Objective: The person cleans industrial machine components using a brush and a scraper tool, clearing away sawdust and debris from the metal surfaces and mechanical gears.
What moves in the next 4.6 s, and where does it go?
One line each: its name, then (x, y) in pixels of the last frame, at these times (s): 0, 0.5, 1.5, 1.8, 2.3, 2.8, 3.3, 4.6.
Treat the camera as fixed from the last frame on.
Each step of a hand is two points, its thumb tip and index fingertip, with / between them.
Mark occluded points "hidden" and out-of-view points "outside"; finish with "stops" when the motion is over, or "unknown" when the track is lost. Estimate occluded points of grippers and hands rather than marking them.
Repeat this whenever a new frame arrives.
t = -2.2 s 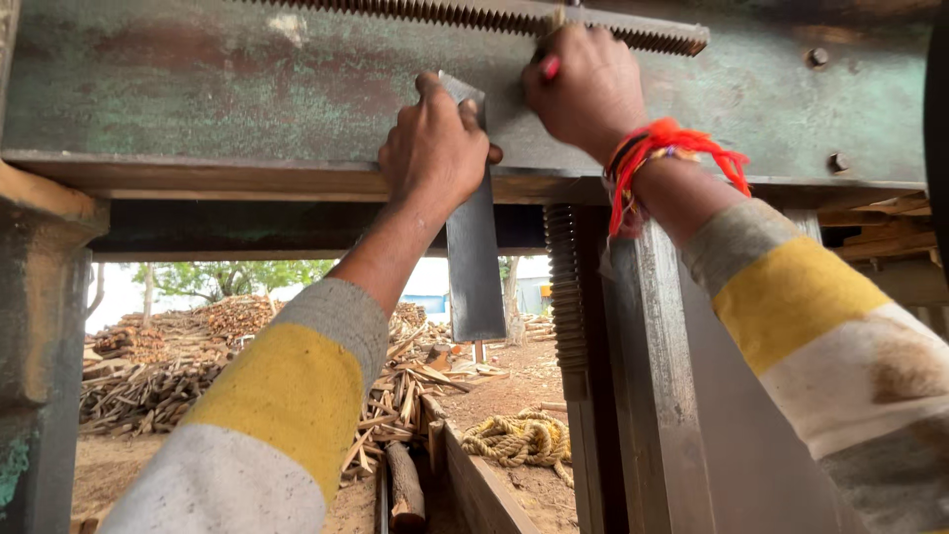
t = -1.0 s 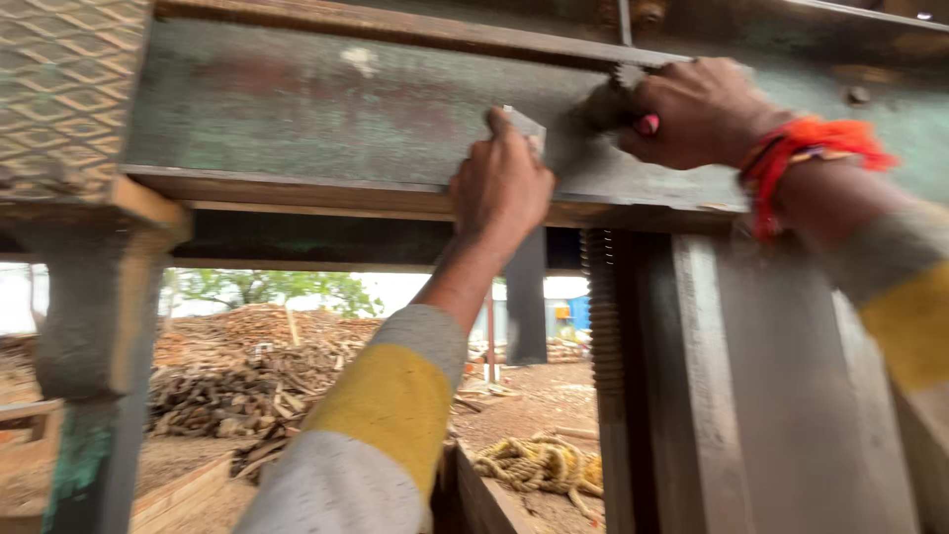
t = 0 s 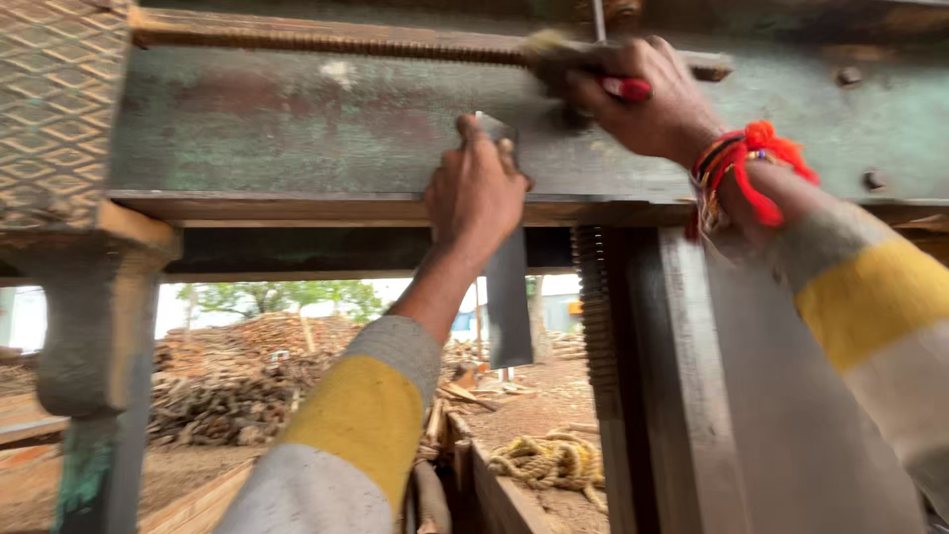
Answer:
red-handled paintbrush: (590, 73) (779, 57) (638, 18) (656, 60) (622, 23) hidden hidden (647, 123)
left hand: (517, 171)/(466, 129) (514, 169)/(465, 127) (523, 162)/(469, 122) (507, 158)/(462, 120) (510, 152)/(465, 124) (506, 151)/(465, 122) (508, 153)/(467, 124) (518, 154)/(480, 134)
right hand: (580, 84)/(574, 83) (790, 11)/(829, 20) outside (651, 29)/(652, 21) (624, 12)/(635, 15) unknown

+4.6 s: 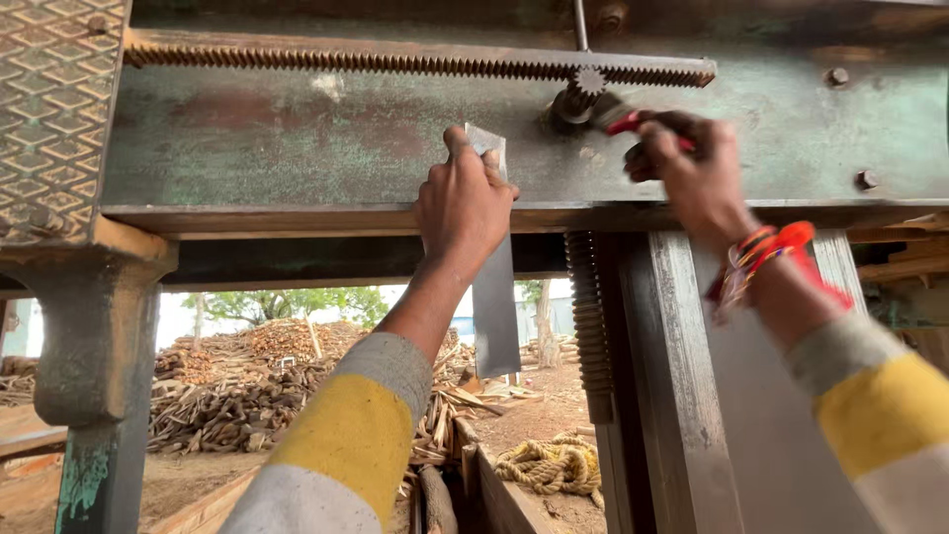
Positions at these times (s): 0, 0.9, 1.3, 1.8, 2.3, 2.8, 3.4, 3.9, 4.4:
red-handled paintbrush: (630, 122) (802, 68) (817, 42) (750, 51) (699, 65) (397, 4) (756, 146) (580, 366) (497, 367)
flat metal scraper blade: (491, 252) (487, 251) (477, 254) (481, 255) (482, 257) (456, 263) (481, 352) (582, 495) (648, 376)
left hand: (499, 157)/(461, 139) (500, 157)/(458, 143) (480, 149)/(449, 137) (482, 150)/(451, 139) (492, 154)/(448, 129) (450, 148)/(436, 138) (478, 243)/(488, 225) (595, 434)/(593, 424) (516, 389)/(498, 356)
right hand: (667, 135)/(650, 142) (792, 123)/(779, 116) (814, 72)/(802, 65) (778, 60)/(737, 55) (708, 54)/(746, 51) (412, 2)/(412, 6) (735, 196)/(718, 202) (602, 350)/(591, 355) (646, 357)/(634, 354)

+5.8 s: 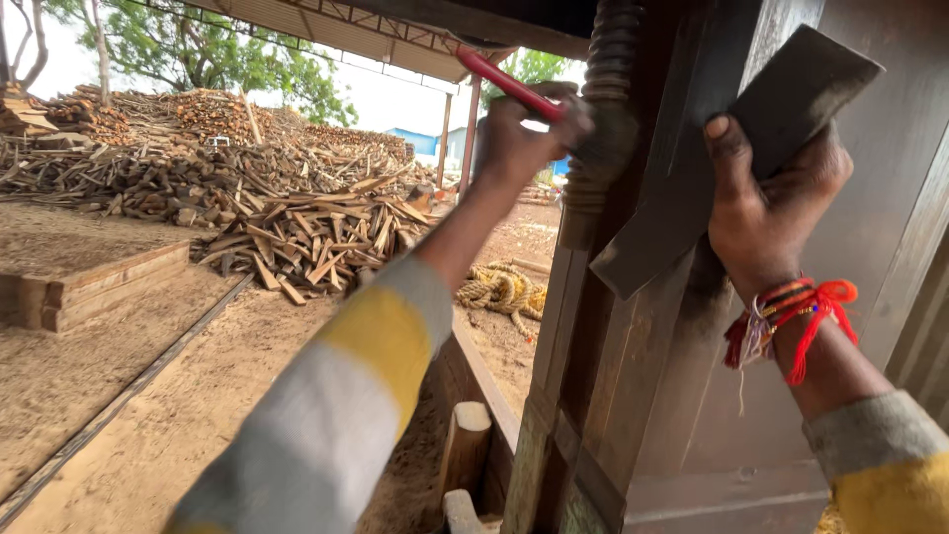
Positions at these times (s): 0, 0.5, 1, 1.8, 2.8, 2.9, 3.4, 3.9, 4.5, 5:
red-handled paintbrush: (552, 113) (571, 81) (506, 73) (587, 44) (558, 93) (485, 87) (471, 105) (466, 114) (497, 123) (490, 148)
left hand: (580, 112)/(578, 104) (625, 84)/(617, 57) (548, 88)/(535, 77) (601, 69)/(595, 54) (566, 106)/(564, 93) (509, 95)/(506, 98) (494, 106)/(492, 113) (508, 112)/(500, 112) (539, 126)/(536, 127) (528, 151)/(518, 152)

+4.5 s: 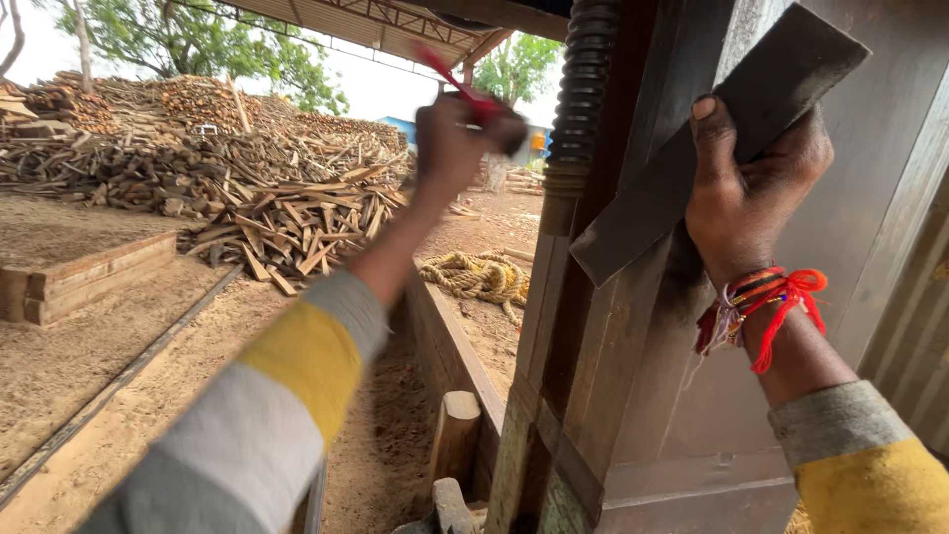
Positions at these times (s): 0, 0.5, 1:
red-handled paintbrush: (477, 107) (471, 133) (464, 136)
left hand: (522, 110)/(518, 111) (510, 136)/(501, 137) (493, 147)/(479, 149)

